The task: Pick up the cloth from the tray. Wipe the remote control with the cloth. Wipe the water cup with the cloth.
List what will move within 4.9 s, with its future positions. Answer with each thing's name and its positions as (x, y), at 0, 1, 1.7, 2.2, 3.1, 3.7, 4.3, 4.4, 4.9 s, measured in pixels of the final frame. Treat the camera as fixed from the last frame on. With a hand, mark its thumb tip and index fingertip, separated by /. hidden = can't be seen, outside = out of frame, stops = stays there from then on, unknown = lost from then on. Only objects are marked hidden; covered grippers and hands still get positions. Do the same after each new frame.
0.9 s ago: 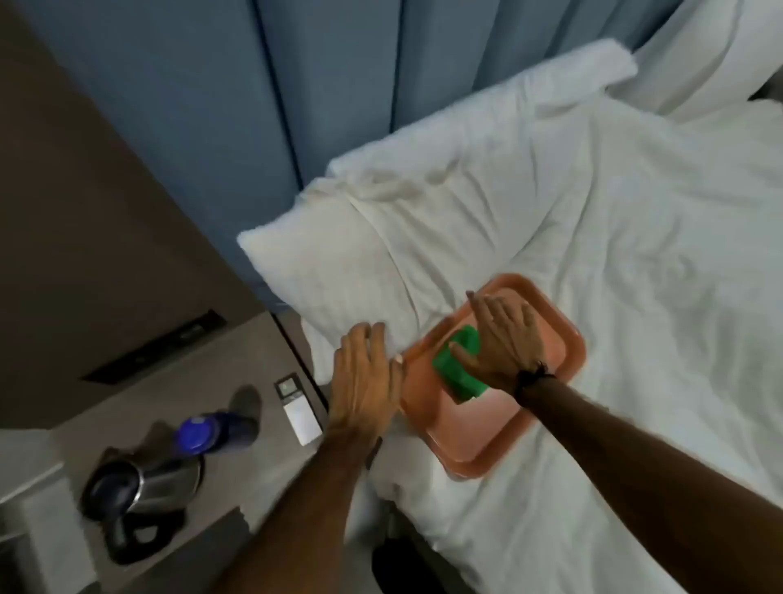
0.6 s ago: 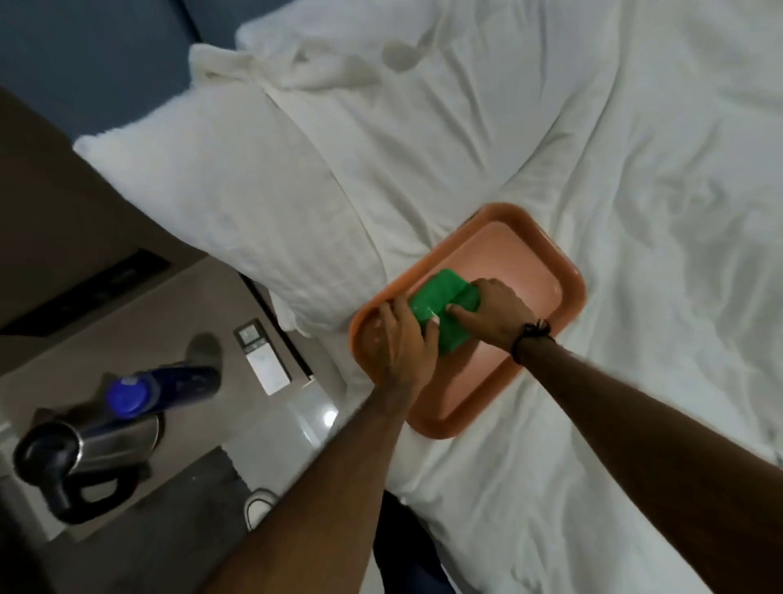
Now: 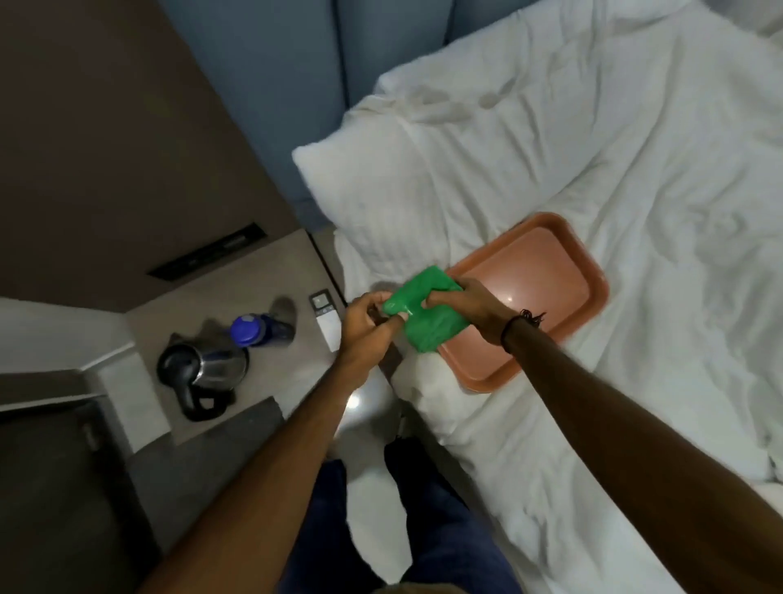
green cloth: (426, 309) (345, 301) (310, 352) (325, 370) (373, 363) (353, 362) (256, 348) (273, 345) (265, 343)
white remote control: (328, 320) (325, 313) (305, 380) (303, 384) (324, 312) stops
blue water bottle: (261, 331) (261, 331) (261, 331) (261, 331) (261, 331) (261, 331) (225, 368) (229, 370) (231, 365)
left hand: (403, 319)/(399, 305) (342, 325)/(321, 328) (324, 390)/(297, 372) (320, 405)/(295, 391) (341, 321)/(312, 323) (293, 338)/(256, 346) (240, 355)/(230, 352) (238, 359)/(224, 355) (238, 351)/(236, 351)
right hand: (425, 307)/(424, 297) (351, 309)/(351, 292) (322, 370)/(307, 357) (341, 380)/(324, 374) (373, 363)/(382, 351) (351, 369)/(363, 360) (260, 366)/(257, 341) (277, 359)/(276, 338) (268, 361)/(267, 338)

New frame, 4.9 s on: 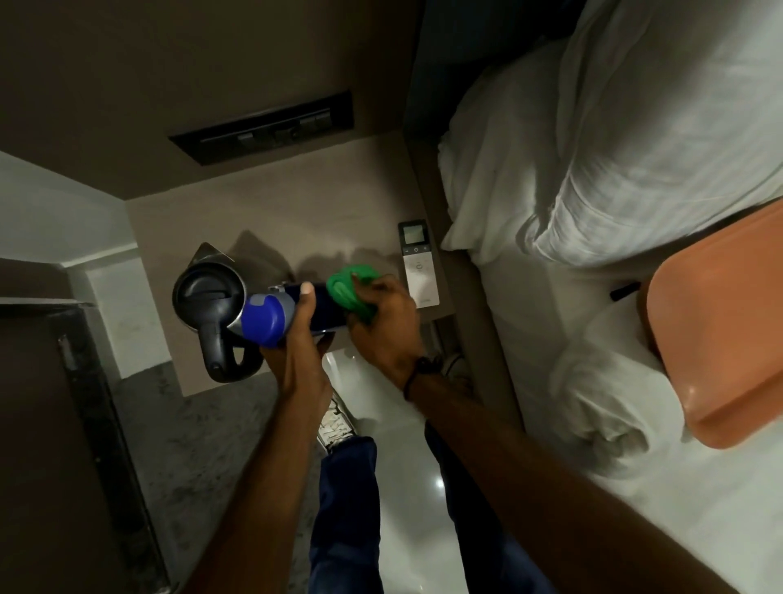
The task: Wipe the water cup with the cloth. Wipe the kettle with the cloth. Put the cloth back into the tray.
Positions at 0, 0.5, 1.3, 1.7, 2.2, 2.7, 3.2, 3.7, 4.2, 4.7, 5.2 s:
green cloth: (352, 289) (374, 275) (404, 334) (367, 357) (311, 339) (254, 325) (230, 347) (302, 319) (308, 340) (333, 357) (753, 308)
blue water bottle: (294, 312) (311, 269) (341, 263) (348, 259) stops
steel kettle with black handle: (220, 300) (220, 300) (220, 300) (231, 299) (232, 319) (220, 357) (204, 351) (227, 308) (227, 297) (235, 298) (235, 298)
left hand: (313, 293)/(301, 291) (337, 253)/(320, 252) (376, 288)/(325, 257) (237, 341)/(203, 355) (162, 327)/(172, 353) (143, 373)/(166, 384) (147, 361)/(167, 376) (176, 325)/(189, 345) (163, 318)/(188, 338) (297, 368)/(298, 348) (736, 300)/(719, 259)
right hand: (351, 317)/(353, 280) (363, 308)/(373, 281) (411, 336)/(409, 323) (372, 358)/(375, 344) (310, 341)/(323, 320) (255, 332)/(265, 309) (229, 364)/(237, 339) (293, 323)/(311, 309) (316, 343)/(318, 322) (350, 356)/(329, 338) (771, 337)/(761, 326)

